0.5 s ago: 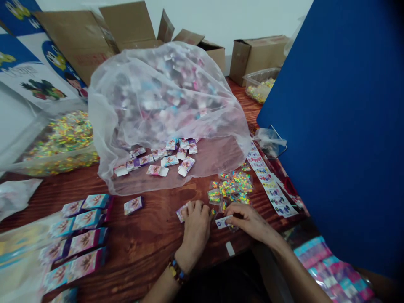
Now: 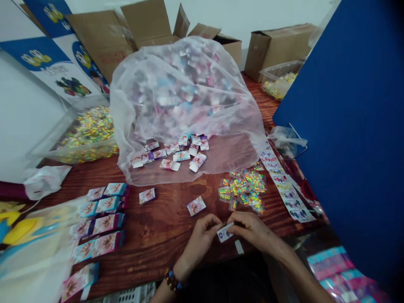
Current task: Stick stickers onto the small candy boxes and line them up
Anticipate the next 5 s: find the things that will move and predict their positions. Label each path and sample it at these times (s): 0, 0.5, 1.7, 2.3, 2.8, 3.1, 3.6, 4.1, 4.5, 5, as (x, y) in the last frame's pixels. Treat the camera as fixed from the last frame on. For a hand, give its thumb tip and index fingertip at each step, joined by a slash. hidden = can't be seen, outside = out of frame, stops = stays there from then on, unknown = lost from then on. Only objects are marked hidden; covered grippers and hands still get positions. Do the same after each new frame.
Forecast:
small purple candy box: (196, 205) (198, 204) (151, 210) stops
small purple candy box: (198, 162) (198, 162) (198, 162) (196, 168) (184, 187) (185, 198) (190, 205) (194, 209) (198, 210) (201, 210)
nail sticker strip: (225, 232) (224, 226) (220, 219) (225, 219) (222, 220) (220, 220) (200, 196) (203, 206) (206, 208) (207, 208)
left hand: (224, 224)/(223, 230) (203, 215)/(206, 207) (190, 176)/(190, 170) (195, 162)/(200, 160) (180, 176)/(193, 173) (174, 197)/(181, 187) (192, 211)/(192, 198) (194, 217)/(197, 203) (200, 218)/(202, 204) (203, 219)/(205, 206)
right hand: (229, 228)/(230, 231) (226, 224)/(227, 230) (223, 217)/(221, 220) (228, 217)/(227, 221) (226, 219)/(223, 222) (224, 218)/(221, 221) (205, 196)/(201, 198) (207, 202)/(205, 207) (208, 203)/(207, 207) (219, 206)/(209, 206)

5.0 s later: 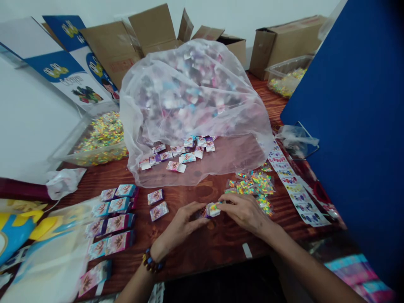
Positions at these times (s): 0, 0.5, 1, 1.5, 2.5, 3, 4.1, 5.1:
small purple candy box: (208, 211) (208, 211) (208, 206) (211, 206) (209, 212) (212, 218) (213, 222) (214, 223)
left hand: (210, 221)/(212, 208) (211, 220)/(213, 203) (210, 214)/(209, 199) (211, 215)/(210, 201) (207, 214)/(206, 202) (211, 222)/(210, 210) (211, 222)/(208, 211) (214, 221)/(215, 207)
right hand: (226, 208)/(216, 208) (228, 217)/(213, 213) (223, 206)/(218, 204) (218, 204)/(219, 207) (222, 204)/(217, 202) (217, 210)/(212, 211) (217, 208)/(213, 214) (221, 215)/(212, 214)

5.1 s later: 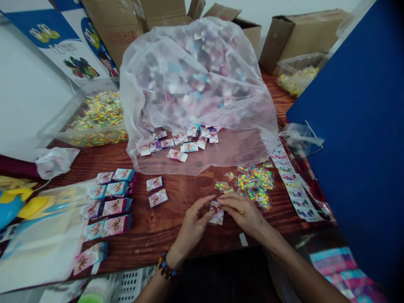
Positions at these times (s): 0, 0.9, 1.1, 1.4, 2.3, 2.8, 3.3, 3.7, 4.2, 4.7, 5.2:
small purple candy box: (217, 213) (188, 210) (158, 198) (157, 195) (152, 197) stops
nail sticker strip: hidden hidden hidden (298, 185) (297, 189) (303, 176) (223, 196) (223, 200) (215, 193) (219, 200) (223, 203)
left hand: (216, 211)/(217, 198) (186, 216)/(184, 198) (161, 205)/(161, 190) (153, 203)/(156, 189) (205, 206)/(205, 192) (220, 206)/(221, 192) (218, 183)/(225, 188) (223, 193)/(227, 189) (214, 192)/(218, 192) (216, 198)/(222, 197) (223, 203)/(224, 203)
right hand: (224, 206)/(215, 204) (203, 209)/(198, 211) (209, 207)/(204, 208) (234, 203)/(228, 203) (286, 169)/(283, 167) (308, 166)/(309, 171) (234, 190)/(226, 187) (228, 186)/(226, 184) (221, 199)/(217, 200) (219, 198)/(220, 199) (241, 201)/(241, 205)

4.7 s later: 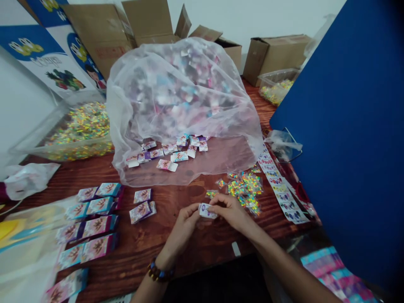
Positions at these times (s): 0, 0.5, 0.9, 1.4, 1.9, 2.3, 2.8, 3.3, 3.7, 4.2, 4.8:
small blue candy box: (179, 157) (179, 157) (179, 157) (179, 157) (179, 157) (179, 157) (182, 182) (185, 218) (191, 228) (196, 218) (194, 226)
nail sticker strip: (208, 210) (212, 213) (208, 212) (212, 217) (206, 212) (211, 205) (211, 212) (212, 214) (214, 219) (214, 224) (209, 237)
small packet of colorful beads: (233, 220) (233, 220) (229, 221) (215, 219) (209, 213) (213, 205) (213, 213) (213, 212) (215, 212) (215, 215) (213, 229)
left hand: (206, 208)/(212, 206) (213, 212)/(214, 212) (207, 211)/(209, 210) (210, 212)/(214, 213) (210, 211)/(212, 210) (213, 206)/(215, 199) (185, 158)/(189, 151) (185, 202)/(179, 202) (170, 235)/(191, 213) (191, 236)/(193, 219) (192, 245)/(191, 229)
right hand: (209, 207)/(210, 209) (231, 208)/(232, 213) (235, 221)/(236, 223) (221, 217)/(220, 221) (215, 210)/(212, 206) (216, 207)/(215, 211) (215, 212)/(215, 219) (216, 214)/(215, 219) (216, 215)/(215, 218) (217, 217)/(215, 216) (214, 223)/(212, 226)

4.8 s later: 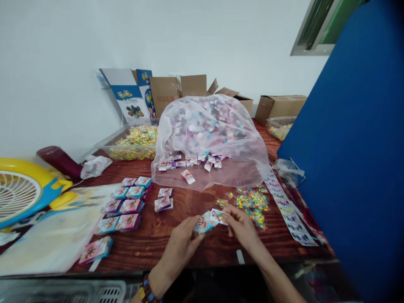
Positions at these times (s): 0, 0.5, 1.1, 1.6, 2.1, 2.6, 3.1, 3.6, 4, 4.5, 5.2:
small blue candy box: (204, 223) (208, 230) (209, 232) (209, 231) (215, 244) (214, 244) (214, 254) (214, 259) (216, 261) (212, 261) (163, 202)
nail sticker strip: (218, 216) (217, 228) (219, 233) hidden hidden hidden hidden hidden hidden hidden hidden
small packet of colorful beads: (221, 223) (218, 231) (220, 234) hidden hidden hidden hidden hidden hidden hidden hidden
left hand: (201, 234)/(202, 219) (200, 242)/(207, 225) (202, 241)/(210, 226) (206, 241)/(208, 225) (213, 249)/(213, 229) (212, 250)/(208, 227) (214, 257)/(209, 239) (212, 260)/(203, 242) (214, 262)/(206, 240) (211, 260)/(209, 238) (165, 211)/(165, 199)
right hand: (222, 214)/(220, 220) (221, 225)/(220, 230) (220, 231)/(213, 231) (213, 226)/(214, 230) (218, 238)/(213, 236) (217, 244)/(214, 232) (217, 244)/(212, 227) (216, 240)/(210, 238) (219, 241)/(210, 246) (219, 253)/(210, 247) (217, 237)/(214, 232)

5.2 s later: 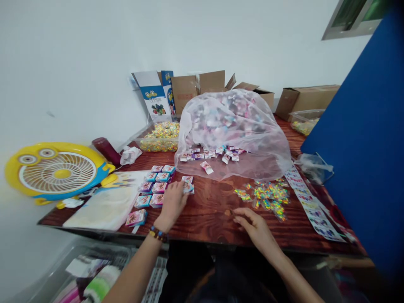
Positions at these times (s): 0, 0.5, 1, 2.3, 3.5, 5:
small blue candy box: (187, 185) (189, 177) stops
nail sticker strip: (312, 207) (312, 207) (311, 200) (289, 211) (250, 219) (243, 216)
left hand: (188, 193)/(188, 183) (188, 179)/(189, 171) (232, 208)/(234, 197) (274, 211)/(272, 208) (246, 215)/(246, 214) (243, 213)/(243, 215)
right hand: (236, 217)/(233, 214) (257, 220)/(251, 217) (308, 190)/(300, 180) (294, 179)/(294, 188) (246, 216)/(248, 218) (245, 214)/(244, 208)

